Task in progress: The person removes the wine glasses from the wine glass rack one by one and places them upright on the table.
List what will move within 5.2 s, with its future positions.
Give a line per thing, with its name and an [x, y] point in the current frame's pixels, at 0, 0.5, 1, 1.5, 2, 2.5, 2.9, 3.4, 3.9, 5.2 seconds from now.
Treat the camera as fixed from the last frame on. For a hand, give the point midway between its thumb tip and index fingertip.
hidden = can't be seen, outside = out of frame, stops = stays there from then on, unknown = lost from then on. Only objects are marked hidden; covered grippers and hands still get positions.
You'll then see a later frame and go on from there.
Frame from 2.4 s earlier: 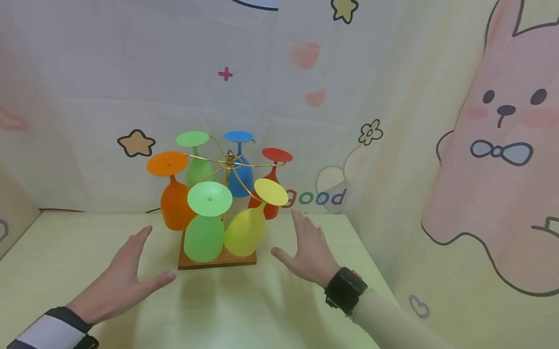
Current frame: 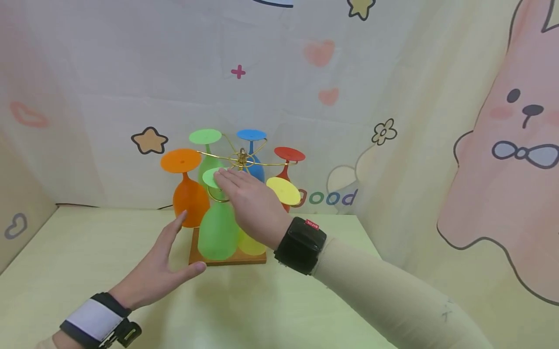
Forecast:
green plastic wine glass: [218, 221] [226, 222] [228, 233] [208, 257] [204, 308] [201, 301] [216, 280] [220, 278] [217, 278] [118, 236]
right hand: [231, 185] [243, 188] [242, 201] [223, 223] [233, 252] [242, 289] [239, 290] [239, 285] [236, 286] [286, 239]

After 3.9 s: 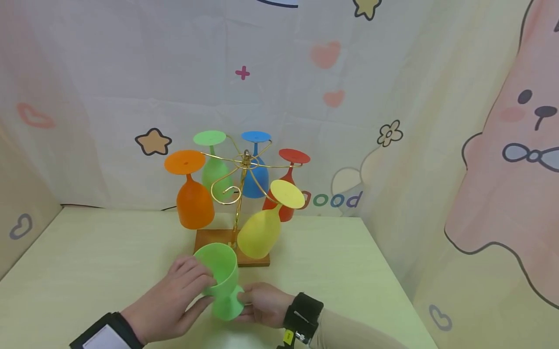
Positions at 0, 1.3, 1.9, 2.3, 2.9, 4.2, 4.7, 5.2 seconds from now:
green plastic wine glass: [221, 281] [122, 238] [66, 243] stops
left hand: [223, 286] [135, 238] [86, 238] [87, 239] [91, 235] [218, 212] [241, 200] [240, 198]
right hand: [240, 289] [290, 241] [289, 245] unknown

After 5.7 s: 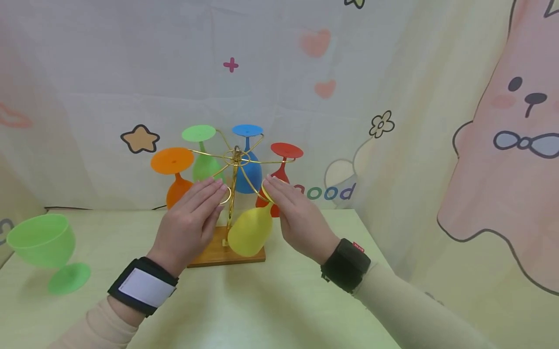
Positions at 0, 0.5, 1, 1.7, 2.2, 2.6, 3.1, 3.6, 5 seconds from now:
yellow plastic wine glass: [254, 223] [254, 228] [253, 228] [267, 211] [286, 232] [277, 270] [283, 254] [275, 263] [254, 272]
right hand: [275, 195] [271, 199] [256, 188] [277, 173] [301, 191] [304, 235] [287, 263] [281, 268] [266, 273]

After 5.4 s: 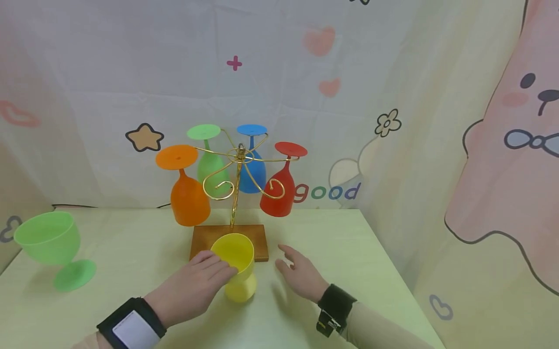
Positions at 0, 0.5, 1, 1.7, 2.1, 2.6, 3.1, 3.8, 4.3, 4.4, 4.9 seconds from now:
yellow plastic wine glass: [236, 266] [168, 249] [127, 224] [124, 216] [120, 220] stops
left hand: [238, 273] [179, 249] [141, 222] [137, 209] [134, 213] [137, 210] [153, 182] [230, 193] [240, 194] stops
right hand: [281, 247] [288, 247] stops

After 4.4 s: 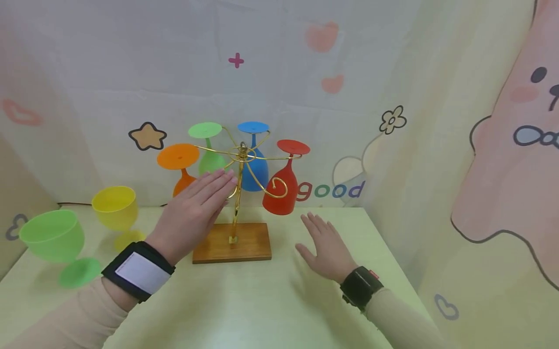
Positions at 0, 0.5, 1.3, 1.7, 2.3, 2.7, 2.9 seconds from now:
red plastic wine glass: [283, 184] [283, 184] [280, 186] [279, 190] [280, 195] stops
right hand: [302, 226] [298, 158] [280, 156] [289, 158] [293, 160] [286, 164] [283, 166]

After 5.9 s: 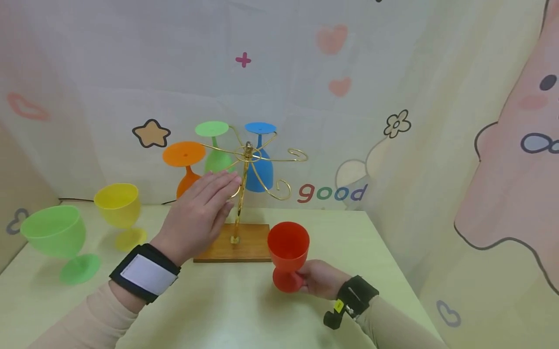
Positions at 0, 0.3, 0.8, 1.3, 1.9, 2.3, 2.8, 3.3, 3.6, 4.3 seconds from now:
red plastic wine glass: [288, 255] [282, 259] [272, 264] [262, 265] [255, 264] [239, 262] [195, 261] [135, 253] [102, 252] [86, 253]
left hand: [246, 191] [247, 203] [270, 268] [261, 274] [255, 276] [240, 273] [198, 272] [147, 261] [117, 258] [104, 253]
right hand: [292, 262] [288, 266] [276, 268] [269, 270] [274, 257] [284, 247] unknown

